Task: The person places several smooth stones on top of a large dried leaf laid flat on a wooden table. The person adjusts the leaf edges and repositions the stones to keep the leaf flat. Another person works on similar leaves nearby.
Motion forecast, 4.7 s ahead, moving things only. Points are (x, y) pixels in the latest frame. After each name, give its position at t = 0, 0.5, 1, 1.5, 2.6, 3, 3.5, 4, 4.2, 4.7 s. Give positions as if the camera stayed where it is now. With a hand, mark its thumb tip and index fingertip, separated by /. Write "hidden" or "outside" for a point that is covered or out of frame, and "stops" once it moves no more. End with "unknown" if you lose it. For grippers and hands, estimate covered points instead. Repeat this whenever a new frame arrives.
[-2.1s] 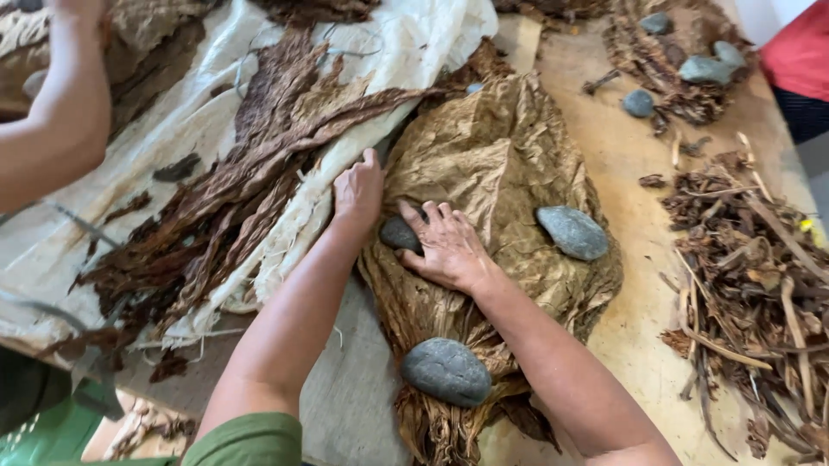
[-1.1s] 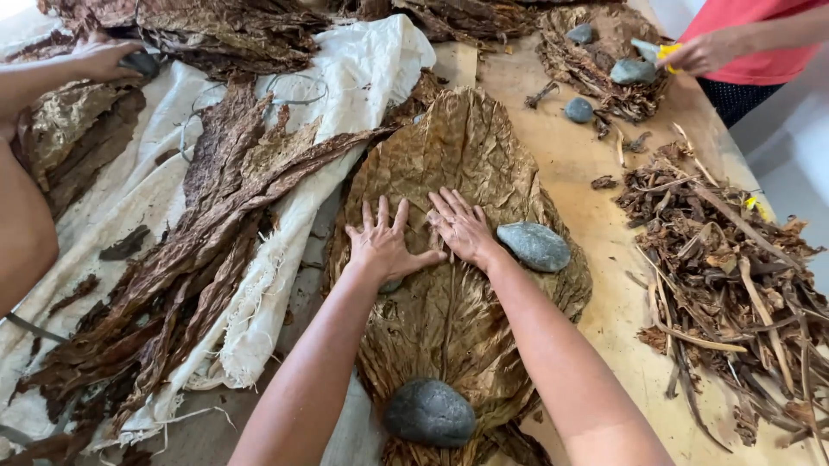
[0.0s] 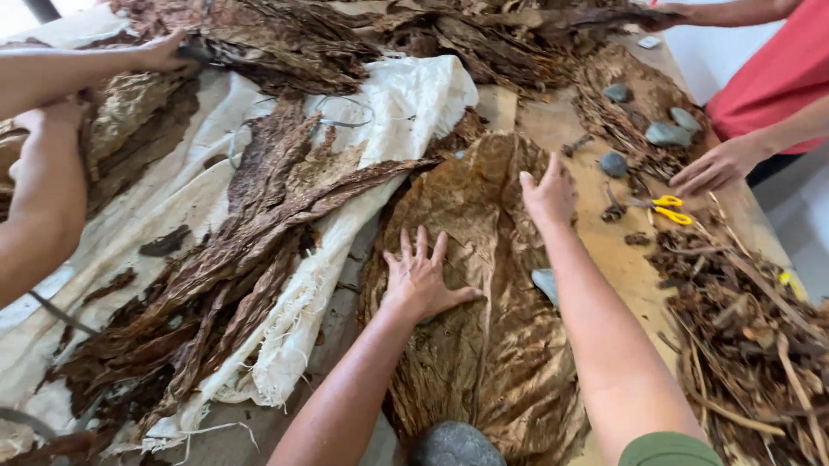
large dried tobacco leaf: (486, 295) (480, 316) (482, 310) (476, 301) (488, 295) (487, 286) (484, 299) (491, 282) (498, 278) (501, 276)
dark oblong stone: (460, 154) (460, 154) (460, 154) (470, 163) (695, 280) stops
left hand: (479, 297)/(443, 236) (473, 300)/(439, 239) (473, 302)/(436, 239) (469, 300)/(434, 239) (459, 176)/(433, 167) (435, 162)/(428, 159) (435, 181)/(422, 175) (499, 127)/(463, 114) (534, 114)/(531, 118) (531, 123)/(529, 118)
right hand: (523, 174)/(555, 152) (529, 255)/(506, 251) (507, 142)/(509, 135) (474, 178)/(490, 160) (604, 243)/(605, 234) (587, 205)/(583, 212) (567, 193)/(569, 203) (549, 144)/(559, 140) (570, 144)/(564, 123) (609, 133)/(598, 130)

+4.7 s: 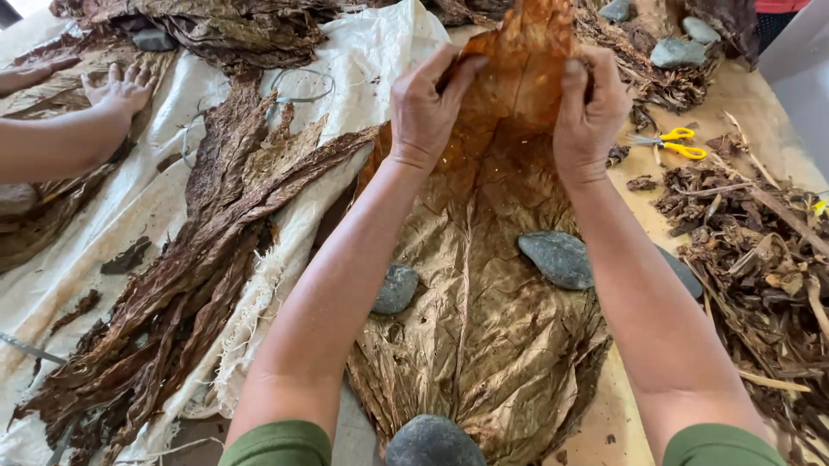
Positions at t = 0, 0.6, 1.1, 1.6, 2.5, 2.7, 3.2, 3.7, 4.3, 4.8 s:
dark oblong stone: (683, 274) (683, 274) (683, 274) (683, 274) (683, 274) (683, 274) (622, 265) (522, 156) (476, 127) (476, 127)
left hand: (479, 66)/(477, 60) (479, 117)/(473, 107) (425, 131)/(416, 138) (402, 147)/(392, 151) (473, 218)/(434, 167) (474, 219)/(435, 169) (475, 226)/(437, 175) (472, 226)/(434, 174) (468, 225)/(428, 171) (369, 299)/(372, 286)
right hand: (575, 63)/(565, 62) outside (533, 149)/(542, 164) (528, 161)/(541, 165) (449, 138)/(454, 119) (454, 116)/(463, 110) (619, 284)/(621, 232) (531, 184)/(530, 136) (561, 219)/(566, 185) (654, 323)/(641, 308)

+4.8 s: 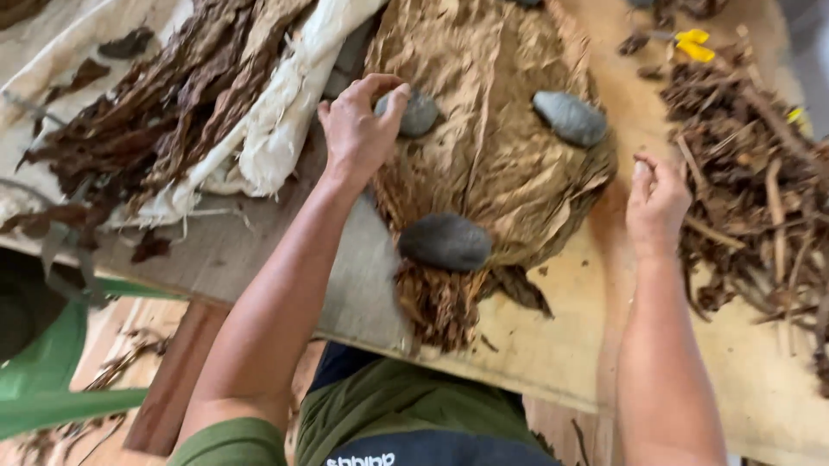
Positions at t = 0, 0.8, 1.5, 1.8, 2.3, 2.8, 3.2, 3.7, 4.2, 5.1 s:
left hand: (405, 90)/(404, 89) (475, 187)/(482, 152) (473, 184)/(476, 148) (473, 184)/(475, 150) (474, 183)/(480, 147) (477, 184)/(482, 148) (475, 186)/(481, 148) (475, 183)/(482, 146) (478, 185)/(483, 148) (481, 182)/(489, 143)
right hand: (646, 168)/(637, 156) (471, 100)/(475, 65) (462, 44)/(476, 19) (456, 60)/(482, 44) (436, 30)/(447, 13) (456, 67)/(457, 42) (476, 132)/(470, 90) (471, 127)/(472, 93) (471, 126)/(475, 92) (475, 119)/(478, 88)

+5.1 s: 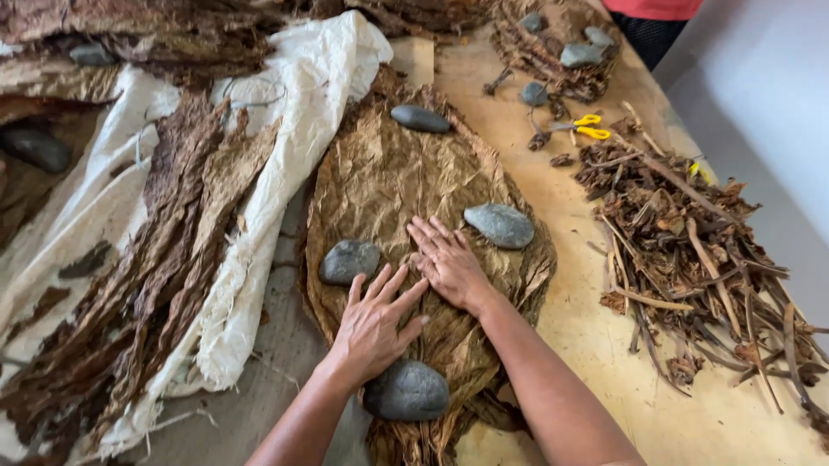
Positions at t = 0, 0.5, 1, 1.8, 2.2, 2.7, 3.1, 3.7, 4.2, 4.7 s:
pale blue-grey pointed stone: (499, 225) (499, 225) (499, 225) (499, 225) (499, 225) (499, 225) (499, 225) (509, 212) (597, 203) (603, 198)
left hand: (427, 318)/(427, 277) (425, 322)/(426, 280) (426, 318)/(424, 276) (420, 314)/(424, 272) (421, 312)/(423, 273) (427, 323)/(427, 283) (460, 353)/(458, 304) (508, 282)/(499, 272) (517, 244)/(514, 244) (547, 241)/(510, 209)
right hand: (410, 258)/(408, 224) (409, 261)/(406, 229) (487, 147)/(501, 142) (451, 128)/(453, 114) (472, 108)/(471, 98) (451, 312)/(441, 268) (480, 318)/(469, 274) (514, 231)/(522, 206) (626, 215)/(596, 218) (632, 211)/(604, 209)

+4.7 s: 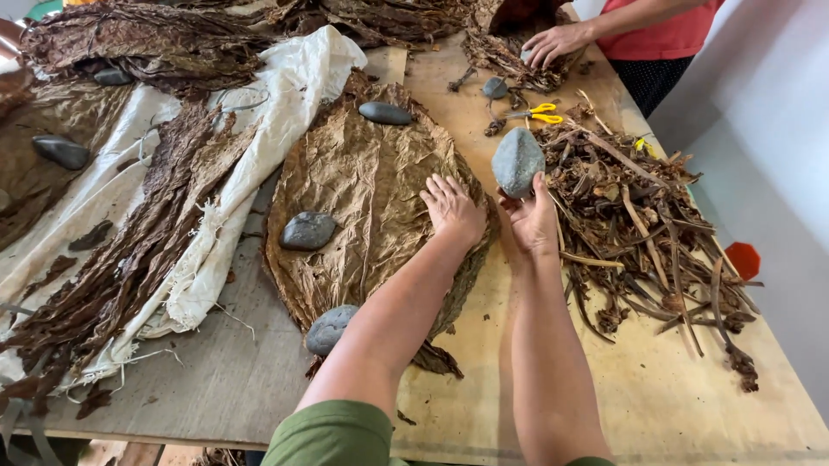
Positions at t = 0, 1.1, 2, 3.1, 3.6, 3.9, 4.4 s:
pale blue-grey pointed stone: (518, 162) (430, 189) (432, 196) (423, 193) stops
left hand: (481, 208)/(448, 181) (487, 252)/(478, 229) (490, 257)/(484, 237) (354, 211)/(360, 208) (336, 274)/(343, 250) (339, 305)/(352, 277) (346, 310)/(350, 285)
right hand: (541, 171)/(524, 173) (434, 212)/(440, 176) (439, 217)/(438, 183) (355, 247)/(364, 211) (377, 270)/(380, 232) (385, 315)/(386, 275) (333, 197)/(352, 176)

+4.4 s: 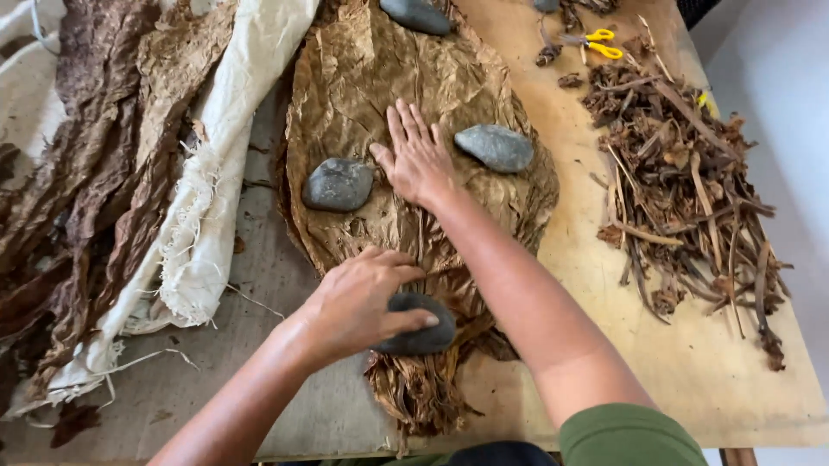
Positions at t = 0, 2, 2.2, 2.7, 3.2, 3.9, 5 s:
large dark grey oval stone: (412, 325) (412, 325) (412, 325) (408, 305) (442, 317) (441, 320) (421, 303)
left hand: (437, 319)/(422, 276) (286, 240)/(306, 221) (389, 319)/(380, 268) (411, 353)/(399, 274) (430, 356)/(427, 291) (424, 331)/(425, 272) (406, 324)/(411, 271)

